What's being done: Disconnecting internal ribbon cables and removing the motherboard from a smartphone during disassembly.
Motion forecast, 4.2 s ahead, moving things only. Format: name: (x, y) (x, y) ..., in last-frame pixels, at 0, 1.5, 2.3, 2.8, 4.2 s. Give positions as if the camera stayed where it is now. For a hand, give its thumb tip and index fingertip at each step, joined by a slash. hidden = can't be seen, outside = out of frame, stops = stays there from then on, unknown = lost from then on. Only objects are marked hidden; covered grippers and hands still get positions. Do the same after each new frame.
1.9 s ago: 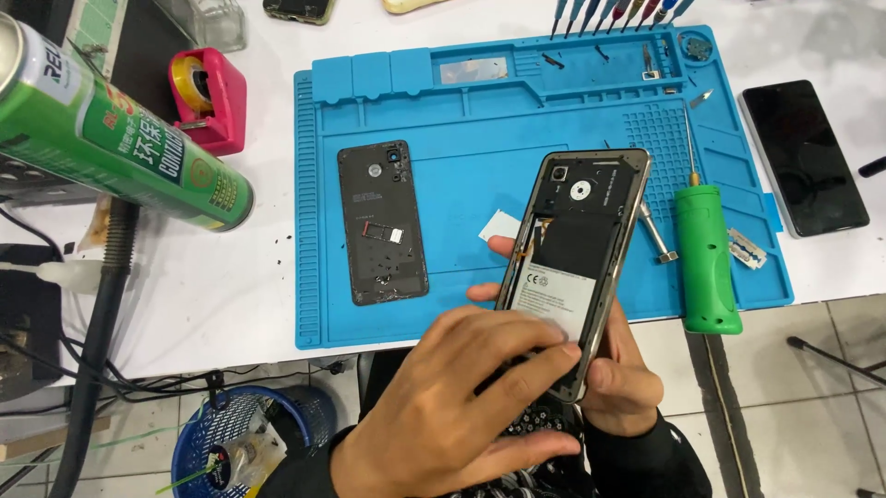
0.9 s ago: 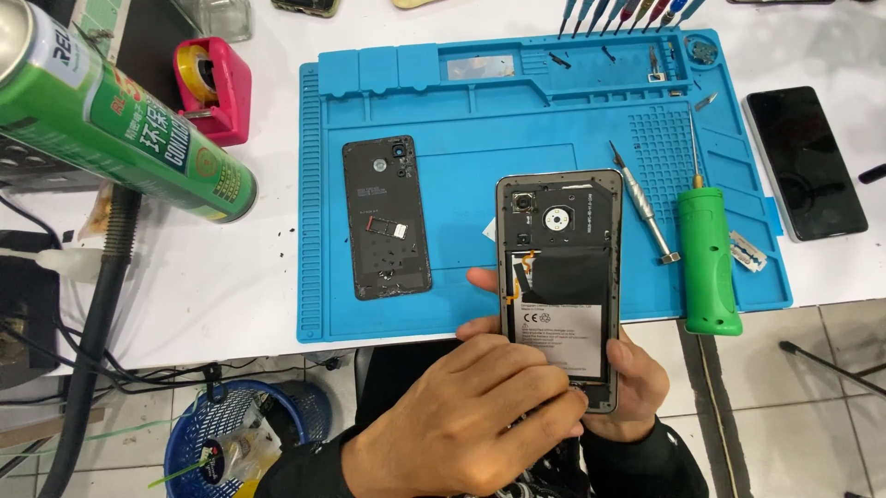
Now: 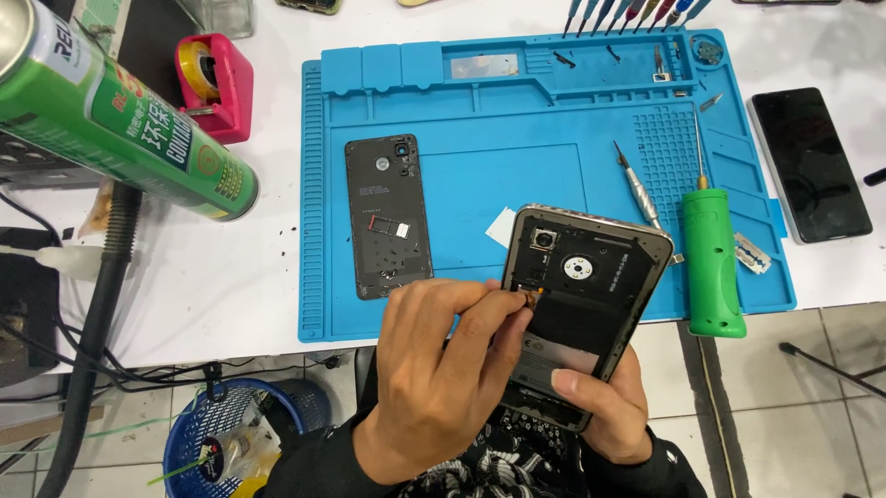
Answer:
smartphone with back cover removed: (576, 313) (605, 332) (594, 334) (606, 329) (608, 346)
left hand: (520, 309)/(517, 298) (536, 344)/(530, 312) (520, 327)/(521, 317) (531, 352)/(521, 336) (525, 333)/(514, 311)
right hand: (562, 376)/(549, 311) (557, 397)/(551, 323) (554, 408)/(566, 339) (559, 395)/(539, 294) (543, 414)/(597, 335)

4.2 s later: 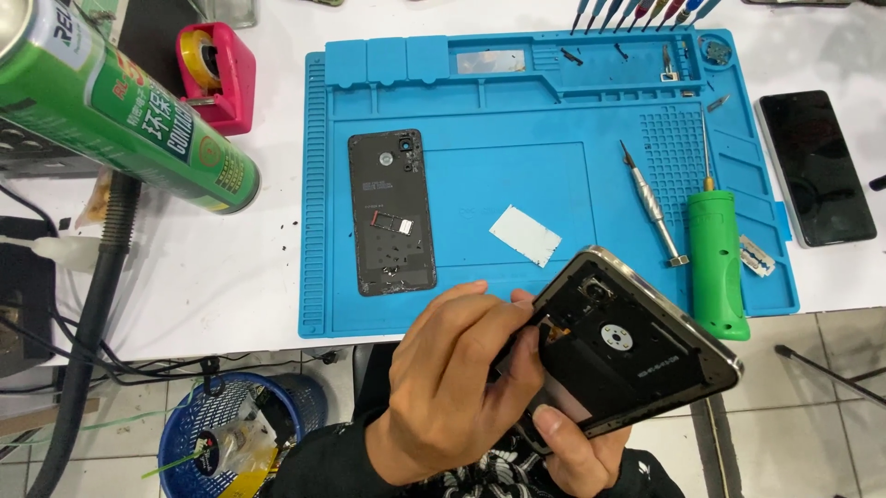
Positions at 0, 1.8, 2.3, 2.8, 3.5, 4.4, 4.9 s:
smartphone with back cover removed: (615, 346) (602, 335) hidden hidden (585, 301) (594, 291) (583, 289)
left hand: (537, 331)/(526, 309) (523, 326)/(519, 323) (550, 319)/(544, 307) (527, 289)/(526, 274) (531, 289)/(532, 281) (551, 286)/(545, 259) (535, 278)/(539, 265)
right hand: (547, 413)/(603, 335) outside/(599, 447) unknown

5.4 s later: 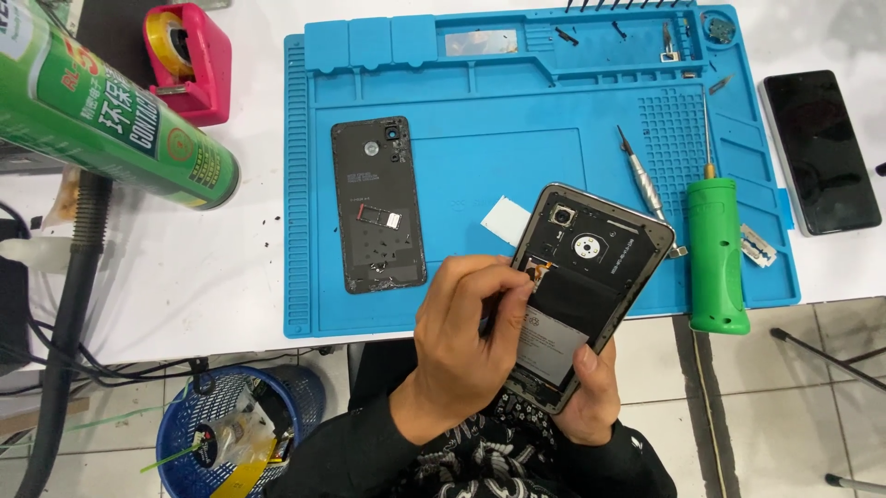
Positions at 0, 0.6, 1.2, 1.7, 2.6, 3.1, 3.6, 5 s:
smartphone with back cover removed: (577, 293) (577, 291) (571, 296) (546, 298) (559, 297) stops
left hand: (521, 283)/(520, 272) (524, 282)/(532, 267) (509, 279)/(512, 273) (485, 279)/(489, 316) (501, 284)/(503, 277) (507, 279)/(518, 275) (511, 277)/(521, 277) (517, 275)/(517, 280)
right hand: (583, 346)/(567, 276) (578, 347)/(565, 277) (569, 355)/(561, 282) (542, 363)/(536, 288) (554, 354)/(551, 278) (560, 349)/(551, 270) (569, 347)/(553, 275) (579, 344)/(552, 286)

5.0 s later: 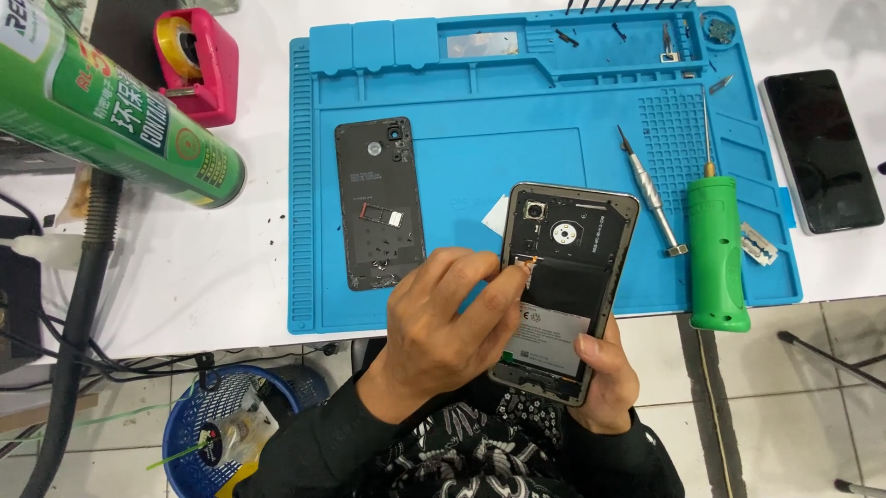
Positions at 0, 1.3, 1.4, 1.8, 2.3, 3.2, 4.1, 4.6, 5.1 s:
smartphone with back cover removed: (562, 290) (561, 294) (561, 293) (558, 293) (545, 294) (519, 299) (522, 296) (518, 298) (515, 296)
left hand: (517, 270)/(517, 275) (518, 282)/(516, 273) (518, 280)/(513, 275) (504, 284)/(503, 283) (493, 270)/(493, 277) (466, 248)/(470, 295) (476, 258)/(471, 269) (457, 248)/(460, 295) (454, 240)/(464, 293)
right hand: (579, 340)/(553, 283) (581, 340)/(549, 287) (581, 340)/(548, 286) (578, 339)/(546, 282) (563, 339)/(547, 271) (552, 345)/(501, 257) (560, 335)/(509, 271) (556, 337)/(505, 244) (553, 334)/(503, 247)

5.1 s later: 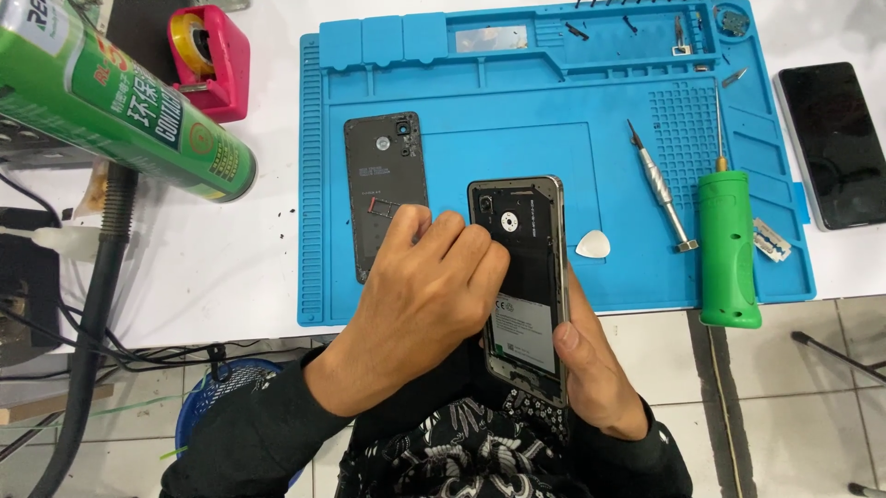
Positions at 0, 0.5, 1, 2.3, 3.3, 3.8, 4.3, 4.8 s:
smartphone with back cover removed: (521, 288) (523, 287) (519, 287) (522, 286) (517, 290) (517, 289) (518, 289) (542, 283)
left hand: (460, 232)/(470, 285) (471, 248)/(466, 277) (473, 244)/(465, 276) (474, 250)/(471, 263) (463, 251)/(457, 286) (481, 266)/(462, 287) (477, 262)/(461, 283) (449, 269)/(442, 244)
right hand: (558, 325)/(509, 240) (568, 316)/(507, 244) (563, 319)/(502, 240) (557, 313)/(513, 242) (556, 325)/(506, 252) (564, 320)/(504, 246) (573, 322)/(503, 246) (594, 296)/(510, 249)

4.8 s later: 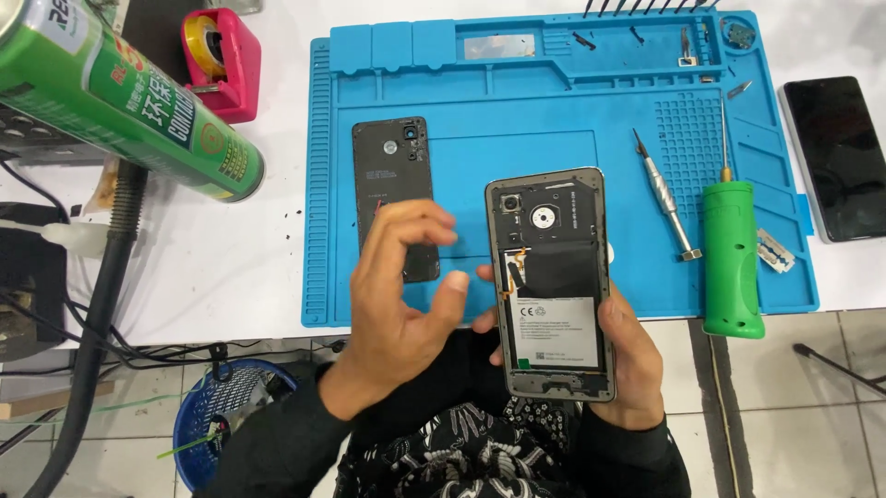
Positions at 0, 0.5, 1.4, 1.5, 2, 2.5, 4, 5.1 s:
smartphone with back cover removed: (550, 285) (520, 284) (515, 301) (512, 299) (503, 287) (511, 295) (525, 301) (525, 302)
metal tweezers: hidden outside outside outside (673, 164) (572, 305) (527, 291) (525, 286)
left hand: (458, 268)/(451, 244) (463, 216)/(574, 226) (461, 231)/(564, 227) (459, 231)/(564, 231) (449, 235)/(553, 230) (461, 240)/(564, 244) (478, 253)/(551, 263) (480, 253)/(554, 267)
right hand: (602, 299)/(518, 251) (602, 285)/(598, 347) outside outside (740, 187)/(700, 159) (605, 342)/(597, 301) (580, 311)/(560, 289) (574, 304)/(560, 285)

